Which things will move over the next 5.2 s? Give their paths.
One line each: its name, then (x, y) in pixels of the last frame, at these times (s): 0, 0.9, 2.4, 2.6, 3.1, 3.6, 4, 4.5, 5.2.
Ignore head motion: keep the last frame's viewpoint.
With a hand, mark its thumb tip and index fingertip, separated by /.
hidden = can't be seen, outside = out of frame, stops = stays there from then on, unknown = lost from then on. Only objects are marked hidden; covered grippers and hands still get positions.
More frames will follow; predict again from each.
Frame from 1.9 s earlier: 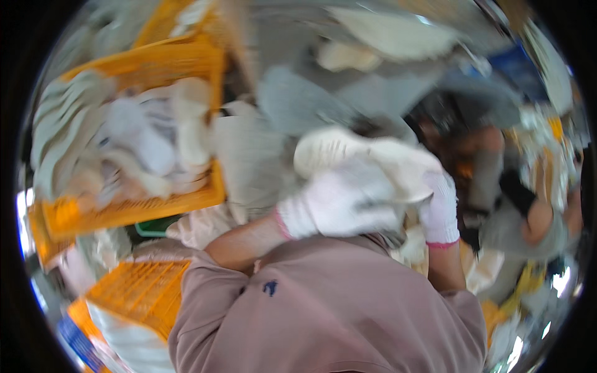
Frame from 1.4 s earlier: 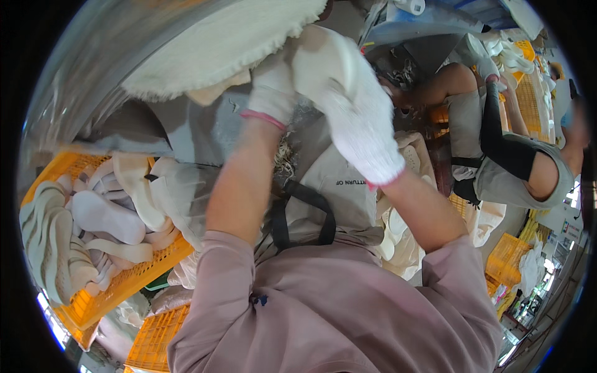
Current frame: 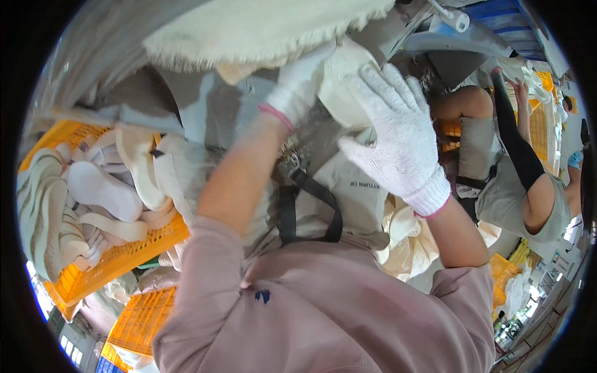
cream shoe sole: (345, 86) (309, 135) (291, 127) (279, 86) (302, 118) (381, 160) (410, 178) hidden hidden
cream shoe sole: (141, 168) (141, 168) (141, 168) (141, 168) (141, 168) (141, 168) (142, 162) (298, 184) (305, 67)
left hand: (332, 47)/(336, 45) (263, 66)/(291, 64) (262, 71)/(278, 64) (253, 60)/(270, 52) (260, 59)/(269, 57) (333, 138)/(328, 123) (150, 160)/(130, 167) (289, 222)/(293, 198) (276, 58)/(273, 47)
right hand: (355, 108)/(355, 64) (255, 114)/(265, 93) (260, 152)/(270, 106) (279, 141)/(286, 121) (305, 175)/(308, 149) (389, 204)/(390, 201) (393, 189)/(396, 187) (361, 169)/(352, 148) (339, 41)/(341, 34)

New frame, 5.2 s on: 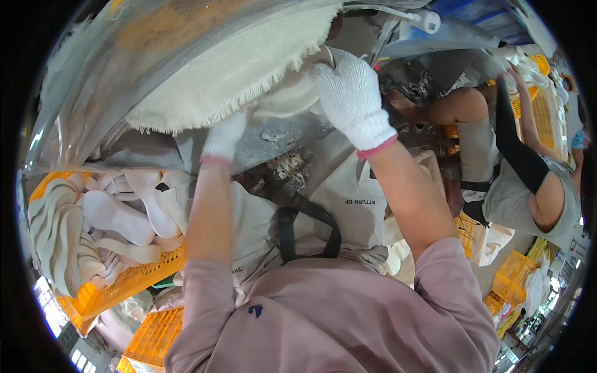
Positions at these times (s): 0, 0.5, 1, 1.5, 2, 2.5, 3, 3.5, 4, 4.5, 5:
cream shoe sole: (291, 93) (345, 75) (331, 109) (259, 126) (265, 126) (277, 159) (250, 134) (267, 179) (278, 156) (281, 144) (261, 160)
left hand: (264, 87)/(262, 76) (309, 54)/(318, 54) (316, 80)/(319, 74) (231, 88)/(258, 83) (266, 97)/(278, 87) (248, 95)/(283, 94) (239, 99)/(261, 89) (238, 101)/(257, 87) (240, 101)/(264, 89) (243, 84)/(261, 75) (228, 101)/(248, 90)
right hand: (315, 66)/(318, 58) (346, 92)/(387, 50) (325, 120)/(313, 82) (279, 151)/(269, 122) (252, 141)/(262, 119) (261, 195)/(272, 145) (245, 155)/(259, 123) (239, 159)/(249, 128) (298, 201)/(305, 176) (303, 164)/(303, 134) (283, 185)/(290, 167)

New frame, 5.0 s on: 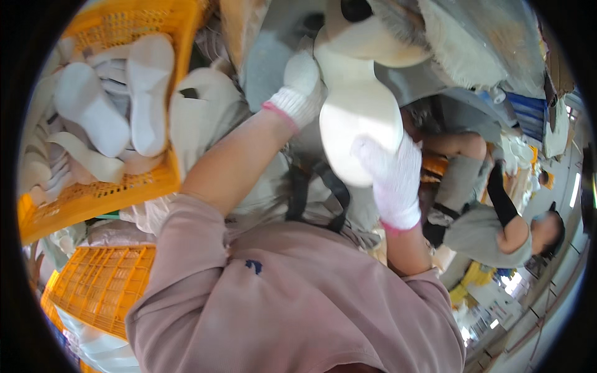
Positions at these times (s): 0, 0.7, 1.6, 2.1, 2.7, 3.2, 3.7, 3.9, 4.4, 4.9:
cream shoe sole: (356, 110) (357, 90) (382, 232) (437, 236) hidden hidden hidden hidden hidden hidden
cream shoe sole: (87, 158) (87, 158) hidden hidden (402, 107) (353, 118) (348, 55) (302, 102) (302, 96) (335, 79)
left hand: (311, 38)/(329, 41) (317, 35)/(335, 39) (301, 130)/(309, 118) (267, 220)/(290, 206) (395, 62)/(394, 59) (377, 87)/(365, 79) (349, 52)/(345, 41) (347, 78)/(344, 66) (317, 55)/(354, 67) (338, 54)/(348, 57)
right hand: (359, 143)/(360, 130) (357, 131)/(363, 115) (378, 239)/(378, 237) (361, 208)/(366, 171) (428, 152)/(452, 134) (400, 84)/(406, 69) (406, 66)/(424, 59) (398, 62)/(396, 64) (348, 147)/(348, 122) (347, 86)/(360, 69)

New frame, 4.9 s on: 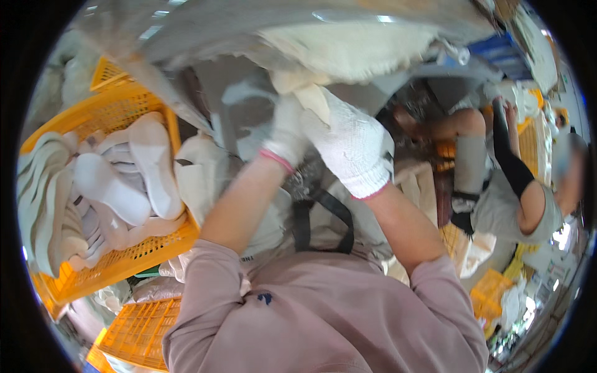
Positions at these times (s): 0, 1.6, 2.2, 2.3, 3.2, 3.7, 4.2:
cream shoe sole: (314, 104) (300, 104) (306, 129) (311, 119) (330, 122) (334, 129) hidden
left hand: (299, 84)/(310, 82) (267, 86)/(301, 80) (273, 82)/(301, 81) (276, 79)/(300, 80) (285, 80)/(340, 82) (285, 84)/(306, 80) (110, 178)/(97, 186)
right hand: (305, 116)/(311, 95) (282, 129)/(301, 100) (301, 169)/(305, 129) (313, 160)/(316, 125) (347, 185)/(343, 153) (354, 166)/(347, 153) (413, 199)/(418, 186)

